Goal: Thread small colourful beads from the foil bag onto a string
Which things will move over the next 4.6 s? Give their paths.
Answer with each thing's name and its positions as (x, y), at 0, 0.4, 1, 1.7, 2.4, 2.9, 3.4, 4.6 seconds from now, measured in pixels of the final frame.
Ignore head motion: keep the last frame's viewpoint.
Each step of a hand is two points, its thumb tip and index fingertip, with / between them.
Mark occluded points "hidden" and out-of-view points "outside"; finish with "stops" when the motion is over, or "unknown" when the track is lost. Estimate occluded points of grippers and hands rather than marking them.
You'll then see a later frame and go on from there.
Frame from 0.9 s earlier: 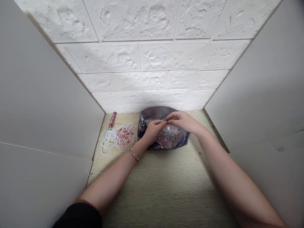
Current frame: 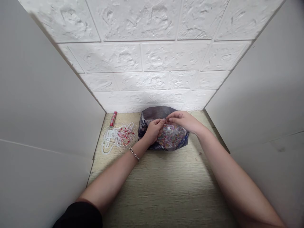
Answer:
left hand: (166, 120)/(166, 125) (164, 118)/(160, 127) (165, 123)/(166, 127) (167, 123)/(170, 127) (168, 123)/(171, 127) (168, 123)/(170, 128) (168, 122)/(165, 128) (167, 122)/(167, 120)

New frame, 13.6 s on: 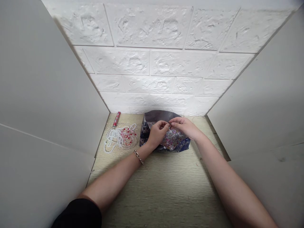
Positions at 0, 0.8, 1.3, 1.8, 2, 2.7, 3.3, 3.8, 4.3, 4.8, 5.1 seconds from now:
left hand: (169, 125)/(169, 127) (169, 125)/(169, 127) (169, 125)/(170, 127) (169, 124)/(169, 126) (168, 124)/(169, 125) (169, 125)/(169, 128) (169, 124)/(168, 128) (170, 124)/(170, 126) (166, 121)/(165, 127) (161, 122)/(161, 127) (163, 128)/(164, 126)
right hand: (171, 124)/(169, 123) (171, 124)/(169, 123) (171, 125)/(169, 124) (171, 124)/(169, 123) (171, 124)/(169, 124) (171, 125)/(169, 123) (170, 126)/(168, 124) (170, 126)/(170, 124) (179, 128)/(174, 131) (175, 130)/(173, 132) (173, 131)/(171, 132)

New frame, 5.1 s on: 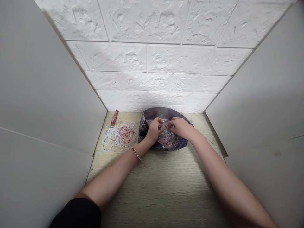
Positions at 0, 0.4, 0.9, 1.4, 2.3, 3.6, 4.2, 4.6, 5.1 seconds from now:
thin beading string: (163, 122) (167, 122) (169, 121) (170, 121) (169, 122) stops
left hand: (161, 126)/(162, 123) (164, 122)/(167, 122) (168, 123)/(168, 124) (168, 124)/(165, 117) (169, 124)/(173, 127) (167, 126)/(170, 130) stops
right hand: (171, 129)/(169, 130) (169, 129)/(168, 131) (172, 117)/(172, 120) (172, 116)/(171, 118) (170, 121)/(168, 120) (169, 123)/(166, 122) stops

